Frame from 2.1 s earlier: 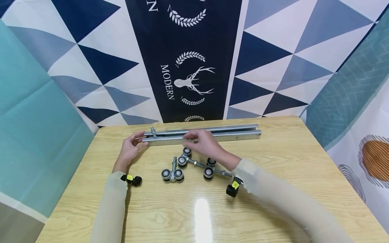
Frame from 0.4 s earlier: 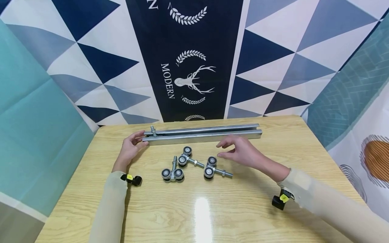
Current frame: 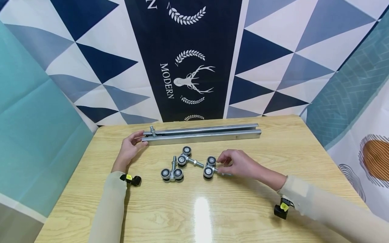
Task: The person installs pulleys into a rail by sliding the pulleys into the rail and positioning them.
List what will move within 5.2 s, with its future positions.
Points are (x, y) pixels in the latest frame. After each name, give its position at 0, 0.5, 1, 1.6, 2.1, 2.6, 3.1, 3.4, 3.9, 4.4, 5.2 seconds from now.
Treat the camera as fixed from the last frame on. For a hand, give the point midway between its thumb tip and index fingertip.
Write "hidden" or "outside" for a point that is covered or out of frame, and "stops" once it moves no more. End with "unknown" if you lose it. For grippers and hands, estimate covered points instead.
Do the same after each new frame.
four-wheel metal pulley with bolt: (211, 169) (211, 169) (212, 168) (219, 164) (221, 163) (226, 164) (229, 164) (228, 164) (229, 164) (229, 164) (234, 155)
right hand: (224, 168) (224, 175) (227, 172) (234, 166) (236, 163) (231, 159) (230, 157) (230, 152) (230, 158) (233, 160) (240, 153)

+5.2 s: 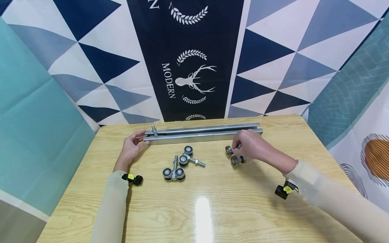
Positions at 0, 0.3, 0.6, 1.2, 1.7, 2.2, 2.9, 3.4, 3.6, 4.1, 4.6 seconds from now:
four-wheel metal pulley with bolt: (236, 155) (239, 149) (244, 141) (260, 129) (264, 123) (269, 123) (271, 128) stops
right hand: (242, 152) (245, 147) (251, 138) (266, 125) (272, 119) (277, 119) (278, 124) (276, 127) (276, 127) (277, 118) (276, 125)

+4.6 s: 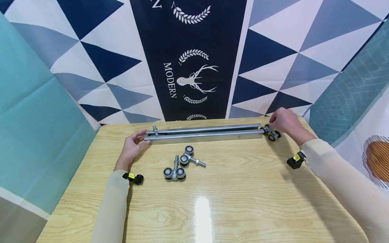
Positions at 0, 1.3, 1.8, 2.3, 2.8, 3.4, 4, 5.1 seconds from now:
four-wheel metal pulley with bolt: (272, 132) (271, 130) (271, 129) (269, 130) (266, 129) (266, 128) (265, 128) (254, 127)
right hand: (277, 125) (277, 125) (277, 126) (275, 126) (271, 126) (274, 116) (270, 118) (260, 119)

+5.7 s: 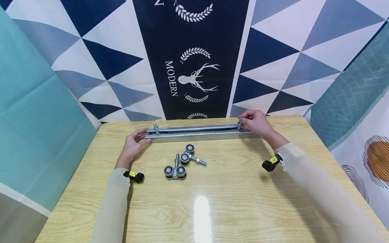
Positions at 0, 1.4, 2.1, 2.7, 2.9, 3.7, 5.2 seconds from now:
four-wheel metal pulley with bolt: (239, 128) (211, 129) (198, 129) (196, 129) (196, 130) (189, 130) (186, 130)
right hand: (245, 119) (216, 121) (202, 122) (200, 123) (200, 122) (193, 123) (188, 123)

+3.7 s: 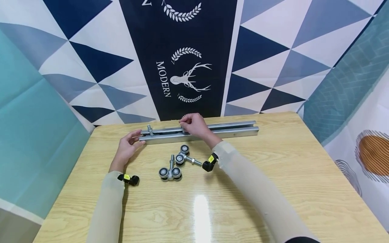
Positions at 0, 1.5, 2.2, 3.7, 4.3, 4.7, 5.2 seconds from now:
right hand: (187, 123) (182, 123) (182, 123) (198, 145) (198, 157) (199, 162) (200, 162)

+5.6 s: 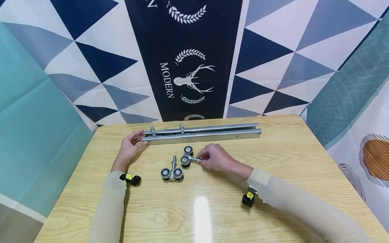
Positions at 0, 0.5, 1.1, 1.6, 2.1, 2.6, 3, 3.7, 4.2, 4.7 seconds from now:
four-wheel metal pulley with bolt: (189, 157) (194, 159) (197, 158) (201, 159) (207, 161) stops
right hand: (206, 162) (211, 161) (215, 159) (216, 155) (211, 152) (208, 154) (208, 157) (211, 158) stops

